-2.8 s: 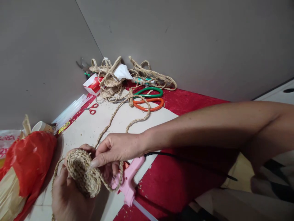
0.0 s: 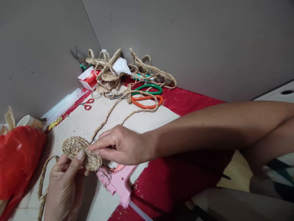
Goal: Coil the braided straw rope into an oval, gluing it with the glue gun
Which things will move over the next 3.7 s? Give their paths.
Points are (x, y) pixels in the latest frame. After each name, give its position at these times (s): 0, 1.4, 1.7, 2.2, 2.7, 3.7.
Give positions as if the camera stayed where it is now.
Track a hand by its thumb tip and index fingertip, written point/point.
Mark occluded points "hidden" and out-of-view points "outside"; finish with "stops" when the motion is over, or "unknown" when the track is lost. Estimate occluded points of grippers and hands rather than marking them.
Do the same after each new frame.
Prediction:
braided straw rope oval coil: (82, 153) (77, 157) (68, 155) (63, 152) (63, 152) (78, 157)
pink hot glue gun: (119, 180) (119, 180) (119, 180) (119, 180) (119, 180) (111, 147)
left hand: (87, 153)/(83, 150) (83, 153)/(75, 145) (74, 150)/(68, 143) (68, 147)/(62, 140) (67, 148)/(64, 139) (82, 154)/(70, 140)
right hand: (98, 152)/(87, 155) (98, 153)/(82, 151) (131, 172)/(114, 163) (115, 175)/(101, 163) (140, 190)/(123, 179) (110, 167)/(125, 151)

